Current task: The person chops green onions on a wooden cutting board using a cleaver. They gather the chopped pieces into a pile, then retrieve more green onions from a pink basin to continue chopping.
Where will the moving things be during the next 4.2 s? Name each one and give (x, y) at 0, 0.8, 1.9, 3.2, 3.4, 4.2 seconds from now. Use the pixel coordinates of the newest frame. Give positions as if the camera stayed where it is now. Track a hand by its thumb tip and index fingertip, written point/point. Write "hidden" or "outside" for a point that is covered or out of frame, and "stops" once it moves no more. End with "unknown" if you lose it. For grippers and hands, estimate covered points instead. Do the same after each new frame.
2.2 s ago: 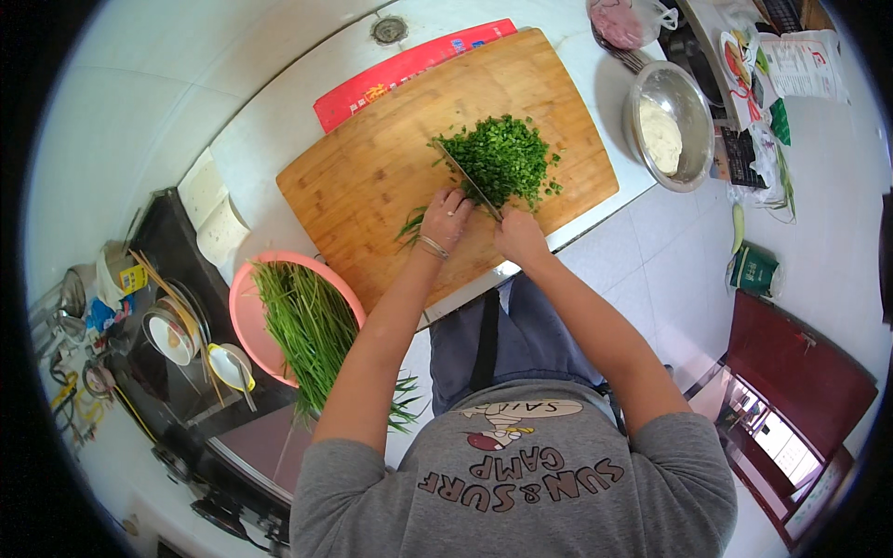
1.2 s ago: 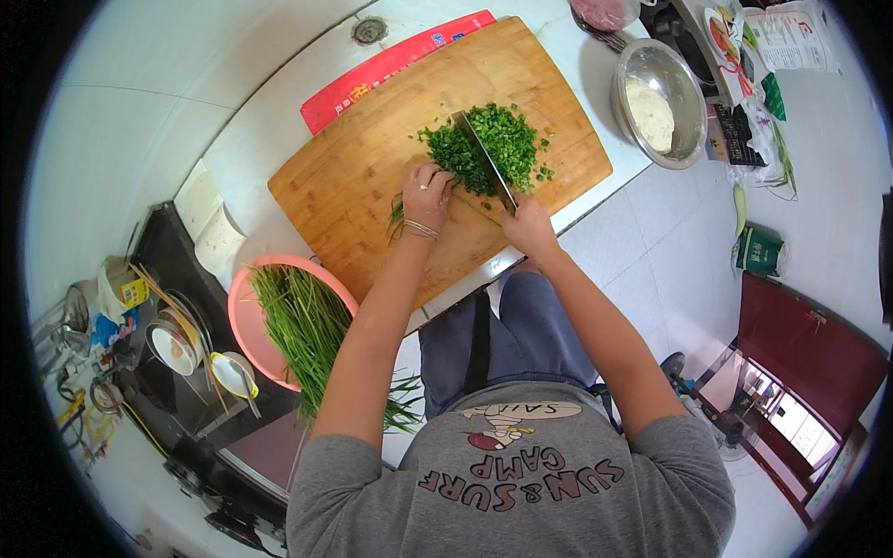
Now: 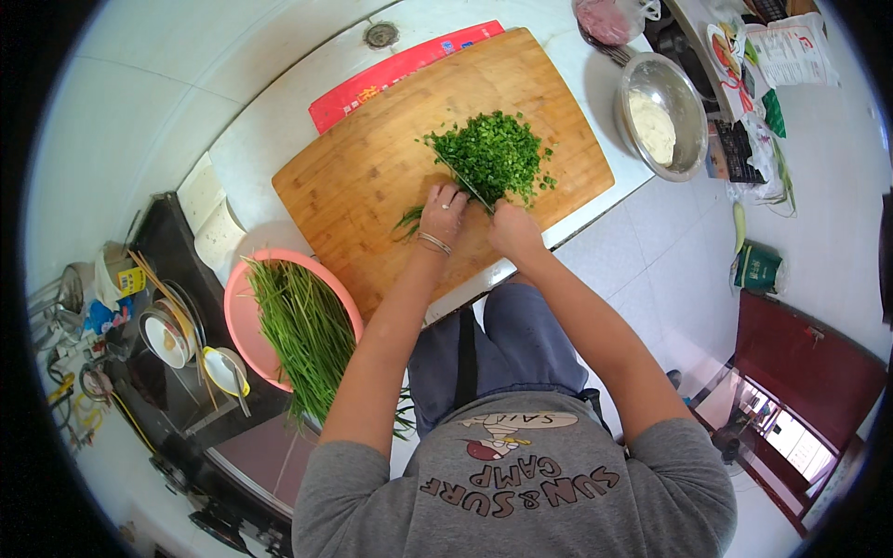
steel cleaver with wooden handle: (466, 183) (498, 150) (468, 181) (461, 181) (447, 158) (487, 167)
left hand: (460, 205)/(465, 195) (482, 217)/(475, 196) (461, 206)/(462, 200) (464, 204)/(466, 197) (464, 207)/(468, 196) (457, 217)/(462, 201)
right hand: (496, 223)/(501, 222) (512, 197)/(517, 194) (500, 222)/(504, 220) (494, 223)/(497, 219) (479, 197)/(484, 195) (507, 213)/(513, 211)

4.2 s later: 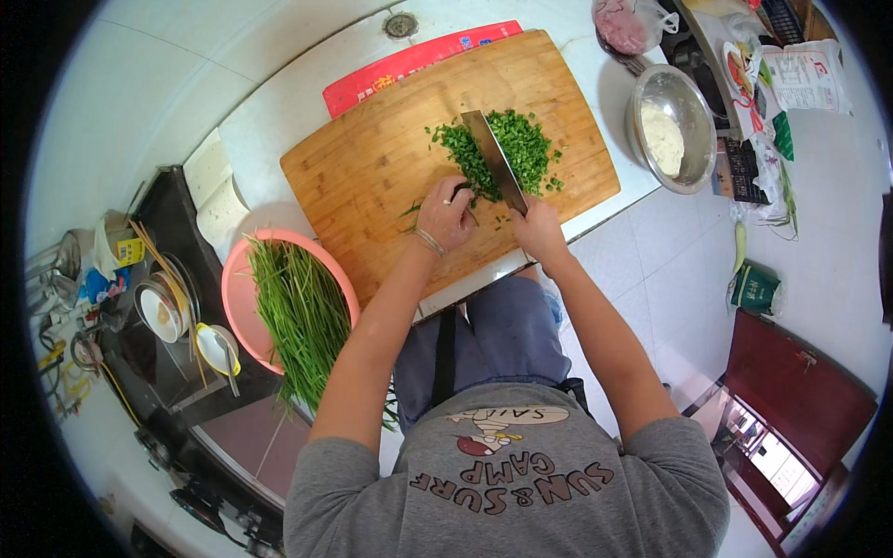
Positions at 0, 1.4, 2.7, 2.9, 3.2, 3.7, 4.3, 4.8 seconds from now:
steel cleaver with wooden handle: (497, 163) (468, 175) (467, 162) (480, 160) (476, 176) (459, 154) (473, 179) (466, 149)
short bunch of green onion tips: (416, 209) (419, 207) (461, 180) (465, 183) stops
right hand: (513, 211)/(518, 209) (498, 226)/(504, 223) (493, 207)/(497, 205) (501, 203)/(507, 204) (503, 219)/(505, 217) (484, 198)/(490, 198) (501, 223)/(509, 224) (490, 196)/(495, 196)

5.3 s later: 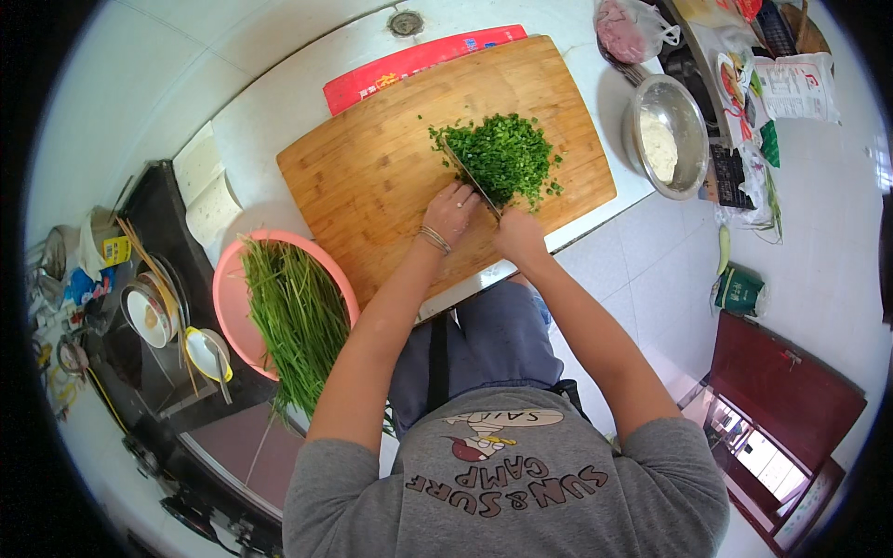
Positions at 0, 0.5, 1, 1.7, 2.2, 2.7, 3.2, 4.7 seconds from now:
steel cleaver with wooden handle: (472, 180) (477, 169) (462, 152) (457, 173) (473, 172) (465, 151) (458, 175) (443, 165)
left hand: (468, 209)/(477, 194) (468, 206)/(474, 195) (466, 209)/(473, 198) (463, 213)/(470, 199) (469, 205)/(473, 196) (466, 212)/(469, 203) (464, 216)/(470, 201) (459, 220)/(466, 209)
right hand: (501, 227)/(506, 225) (502, 214)/(506, 214) (488, 201)/(492, 200) (485, 213)/(489, 211) (500, 216)/(506, 215) (486, 199)/(492, 199) (486, 218)/(490, 215) (477, 212)/(481, 210)

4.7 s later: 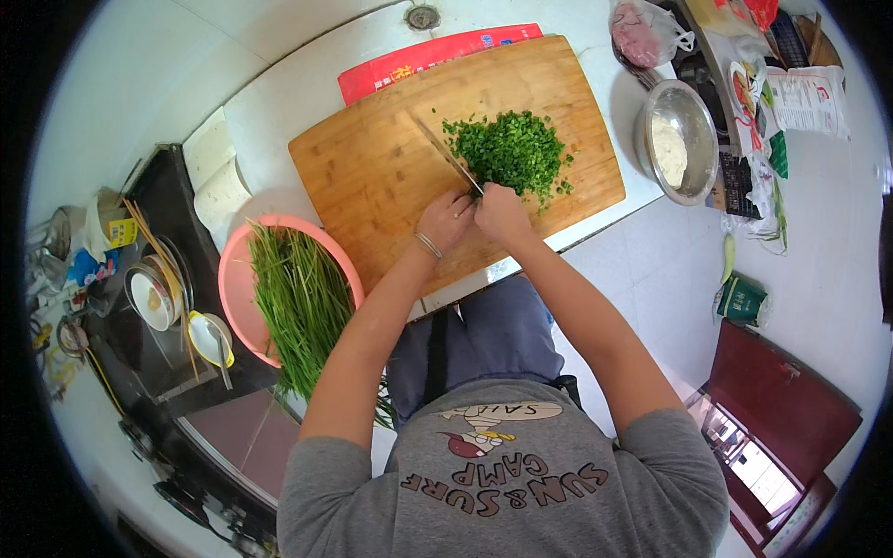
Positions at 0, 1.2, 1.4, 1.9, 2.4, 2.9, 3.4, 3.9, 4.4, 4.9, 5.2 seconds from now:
steel cleaver with wooden handle: (453, 160) (478, 177) (466, 160) (465, 175) (465, 185) (469, 176) (454, 159) (464, 186) (462, 173) (501, 153) (526, 160)
left hand: (468, 215)/(474, 204) (475, 209)/(481, 200) (472, 214)/(478, 205) (468, 220)/(473, 210) (469, 220)/(473, 212) (463, 232)/(469, 220) (463, 226)/(470, 214) (456, 219)/(460, 207) (447, 229)/(452, 215) (462, 232)/(462, 215) (441, 246)/(434, 229)
right hand: (486, 208)/(490, 206) (505, 219)/(509, 219) (491, 206)/(499, 208) (492, 222)/(498, 219) (497, 226)/(500, 223) (494, 216)/(502, 215) (482, 205)/(487, 205) (493, 226)/(498, 224) (482, 219)/(489, 222) (512, 208)/(514, 210) (523, 210)/(534, 213)

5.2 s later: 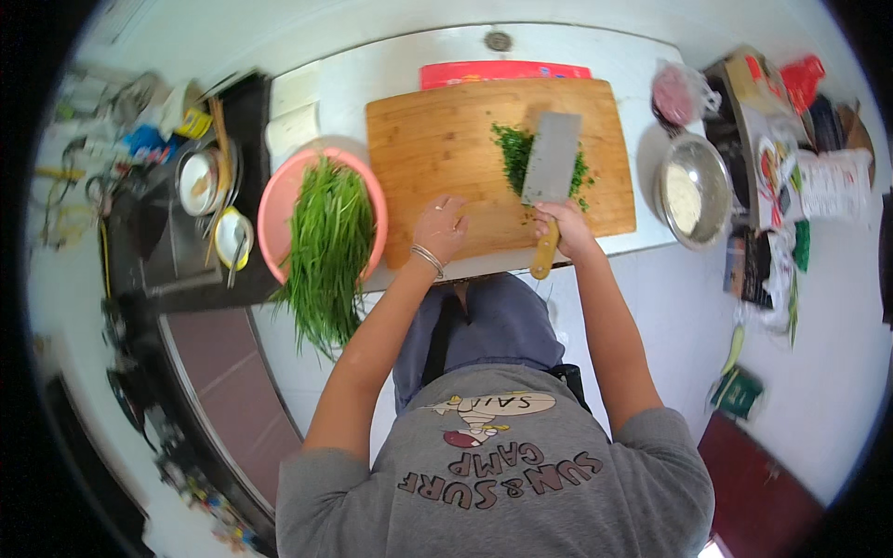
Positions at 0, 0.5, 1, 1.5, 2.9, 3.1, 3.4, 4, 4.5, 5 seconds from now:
steel cleaver with wooden handle: (551, 163) (495, 182) (411, 229) (404, 235) (426, 230) (452, 203) (475, 193) (479, 176) (458, 189) (458, 189)
bunch of long green onions: (328, 248) (328, 248) (352, 250) (356, 245) (335, 250) (338, 242) (347, 239) stops
left hand: (464, 218)/(463, 202) (338, 221)/(313, 210) (334, 214)/(310, 196) (361, 215)/(329, 195) (324, 203)/(315, 181) (333, 195)/(313, 172) (338, 205)/(303, 183) (343, 215)/(291, 209) (315, 208)/(304, 211) (327, 221)/(316, 217)
right hand: (540, 204)/(549, 209) (489, 222)/(494, 225) (415, 263)/(423, 266) (408, 271)/(412, 275) (428, 264)/(430, 272) (460, 252)/(471, 255) (485, 236)/(503, 232) (487, 220)/(508, 211) (361, 210)/(377, 201) (318, 192)/(334, 181)

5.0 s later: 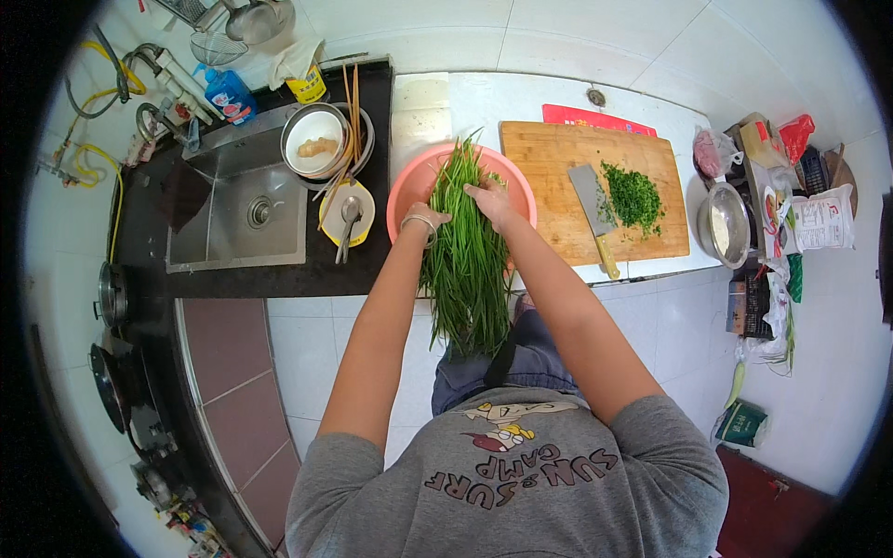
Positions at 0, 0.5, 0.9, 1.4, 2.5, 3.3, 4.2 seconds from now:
bunch of long green onions: (465, 248) (474, 246) (487, 232) (487, 234) (503, 232) (495, 224) (496, 213)
left hand: (450, 220)/(431, 216) (455, 215)/(448, 212) (456, 196)/(439, 184) (484, 187)/(486, 179) (462, 181)/(462, 176) (478, 226)/(470, 221) (464, 174)/(463, 176)
right hand: (467, 186)/(474, 181) (465, 189)/(477, 183) (493, 182)/(492, 173) (482, 182)/(491, 164) (513, 183)/(515, 180) (511, 170)/(508, 171) (507, 158)/(510, 154)

